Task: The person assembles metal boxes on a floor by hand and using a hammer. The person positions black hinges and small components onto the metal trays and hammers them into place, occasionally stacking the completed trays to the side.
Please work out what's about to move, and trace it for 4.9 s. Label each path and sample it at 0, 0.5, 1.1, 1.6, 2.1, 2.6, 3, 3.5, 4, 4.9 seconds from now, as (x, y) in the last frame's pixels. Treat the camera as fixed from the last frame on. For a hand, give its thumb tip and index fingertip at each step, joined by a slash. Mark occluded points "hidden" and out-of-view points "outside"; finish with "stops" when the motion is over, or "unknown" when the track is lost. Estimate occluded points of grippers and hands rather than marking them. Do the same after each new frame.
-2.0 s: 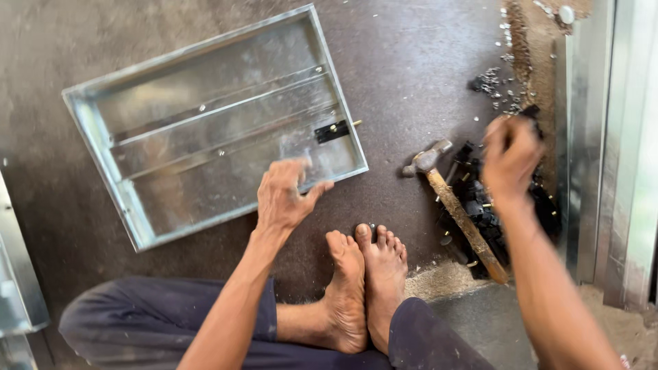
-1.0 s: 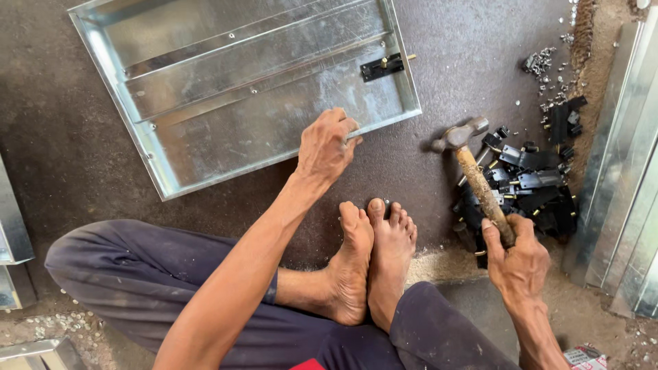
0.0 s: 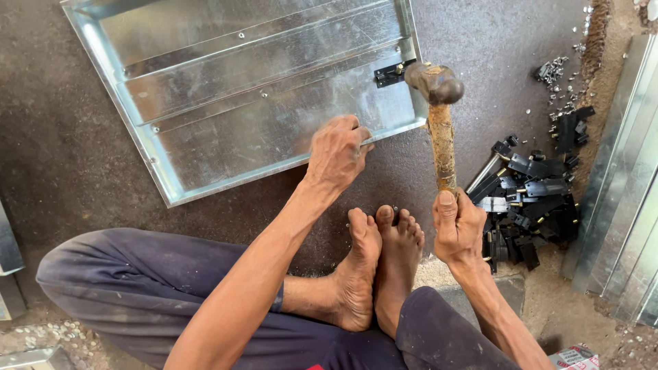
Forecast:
galvanized metal tray: (247, 77) (255, 80) (259, 74) (279, 74) (249, 60) outside (259, 114) stops
wooden-handled ball-peen hammer: (443, 144) (501, 133) (419, 145) (426, 176) (479, 141) (471, 148) (465, 154) (475, 154) stops
black hinge with brass pin: hidden hidden hidden hidden hidden hidden hidden (352, 183) (350, 70) (368, 75)
left hand: (372, 145)/(368, 136) (375, 68)/(360, 56) (378, 76)/(365, 54) (382, 71)/(370, 50) (374, 88)/(352, 76) outside (343, 184)/(326, 170) (375, 196)/(366, 187) (346, 85)/(348, 56) (360, 84)/(363, 65)
right hand: (447, 193)/(440, 213) (470, 200)/(451, 211) (445, 189)/(437, 206) (441, 213)/(435, 223) (488, 190)/(503, 179) (474, 126)/(474, 99) (442, 154)/(447, 137) (533, 162)/(560, 130) (558, 85)/(573, 73) (425, 58)/(420, 39)

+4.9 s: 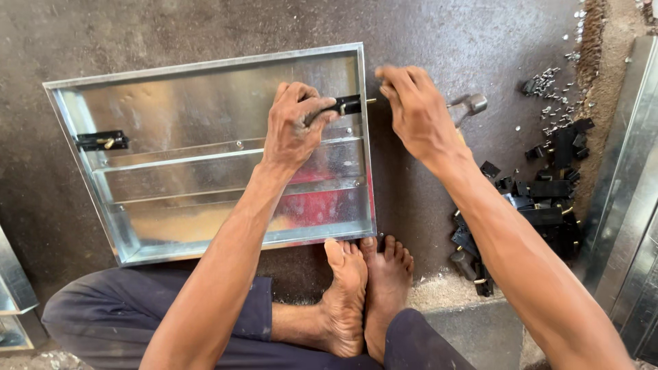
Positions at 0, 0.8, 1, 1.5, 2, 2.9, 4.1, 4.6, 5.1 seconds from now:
galvanized metal tray: (221, 156) (237, 153) (241, 169) stops
wooden-handled ball-peen hammer: (475, 159) (475, 159) (475, 159) (440, 150) (409, 133) (574, 168) (539, 177) (500, 198) (473, 191)
black hinge with brass pin: (341, 107) (365, 97) (363, 101) (357, 111) (352, 113) (379, 108) stops
slim steel punch: hidden hidden hidden (327, 121) (325, 117) (441, 135) (463, 287) stops
thick dark metal punch: hidden hidden hidden hidden hidden hidden hidden (364, 85) (378, 71)
left hand: (334, 117)/(334, 100) (360, 104)/(355, 89) (356, 106)/(352, 92) (353, 109)/(347, 102) (351, 112)/(344, 107) (436, 133)/(432, 126) (464, 253)/(462, 252) (385, 93)/(385, 77) (382, 80)/(393, 58)
right hand: (391, 89)/(383, 72) (388, 121)/(399, 111) (446, 190)/(478, 174) (442, 205)/(440, 210) (417, 183)/(425, 203) (555, 237)/(526, 250) (535, 234)/(517, 255) (502, 244)/(492, 268) (485, 241)/(475, 264)

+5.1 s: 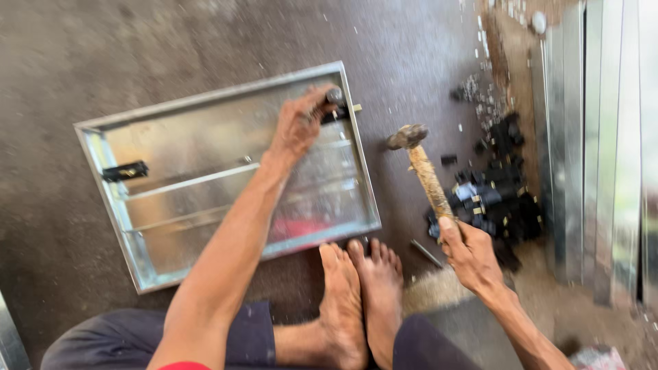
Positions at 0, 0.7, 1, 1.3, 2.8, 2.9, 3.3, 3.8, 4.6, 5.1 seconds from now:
galvanized metal tray: (232, 179) (232, 179) (232, 179) (232, 179) (256, 190) (257, 189) (259, 174) (262, 176) stops
wooden-handled ball-peen hammer: (429, 185) (564, 131) (415, 164) (452, 198) hidden (454, 208) (459, 189) (393, 164) (392, 155) (410, 159)
black hinge with brass pin: (124, 172) (124, 172) (124, 172) (124, 172) (123, 199) (135, 201) (153, 192) stops
black hinge with brass pin: (335, 114) (335, 114) (335, 114) (344, 119) (340, 106) (340, 115) (331, 100) stops
thick dark metal punch: (329, 100) (333, 100) (323, 100) (459, 21) stops
left hand: (334, 106)/(339, 88) (335, 108)/(336, 90) (335, 106)/(337, 93) (342, 131)/(332, 106) (326, 246)/(311, 250) (328, 247)/(315, 250) (331, 236)/(320, 237) (327, 107)/(304, 56) (331, 108)/(298, 84) (330, 113)/(299, 72)
right hand: (446, 221)/(444, 245) (509, 182)/(482, 173) (424, 197)/(433, 213) (476, 226)/(485, 227) (401, 169)/(406, 150) (427, 181)/(439, 161) (469, 220)/(493, 206) (413, 207)/(414, 220) (409, 201)/(416, 219) (412, 206)/(414, 216)

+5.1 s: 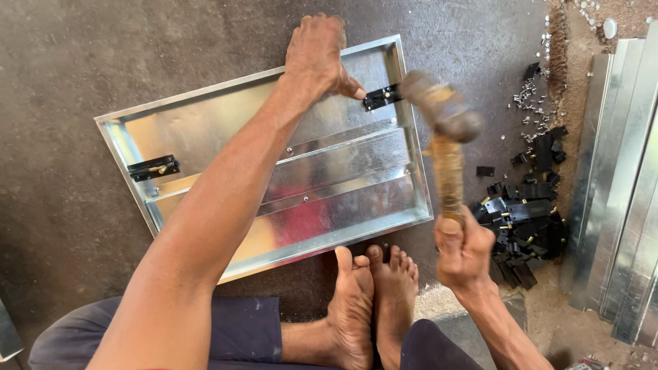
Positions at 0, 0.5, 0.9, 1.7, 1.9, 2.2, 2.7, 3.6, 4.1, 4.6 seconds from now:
galvanized metal tray: (272, 164) (273, 163) (275, 163) (278, 160) (274, 161) (278, 159) (256, 162) (133, 155) outside outside
wooden-handled ball-peen hammer: (448, 170) (449, 160) (431, 166) (525, 132) (428, 156) outside (467, 149) outside stops
black hinge with brass pin: (153, 169) (153, 169) (153, 169) (153, 169) (153, 169) (153, 169) (153, 169) outside hidden hidden
black hinge with brass pin: (381, 98) (381, 98) (381, 98) (381, 98) (381, 98) (381, 98) (381, 98) (155, 211) outside outside
left hand: (361, 99)/(333, 45) (363, 92)/(334, 49) (363, 93)/(336, 42) (364, 90)/(339, 33) (364, 93)/(339, 30) (366, 93)/(342, 34) (380, 87)/(345, 64) (140, 286)/(156, 259) outside outside
right hand: (441, 221)/(436, 228) (453, 216)/(446, 232) (444, 211)/(437, 220) (487, 218)/(464, 219) (444, 203)/(438, 220) (482, 217)/(464, 224) (476, 197)/(488, 218) (274, 283)/(256, 268) (231, 303)/(218, 290) (245, 299)/(239, 285)

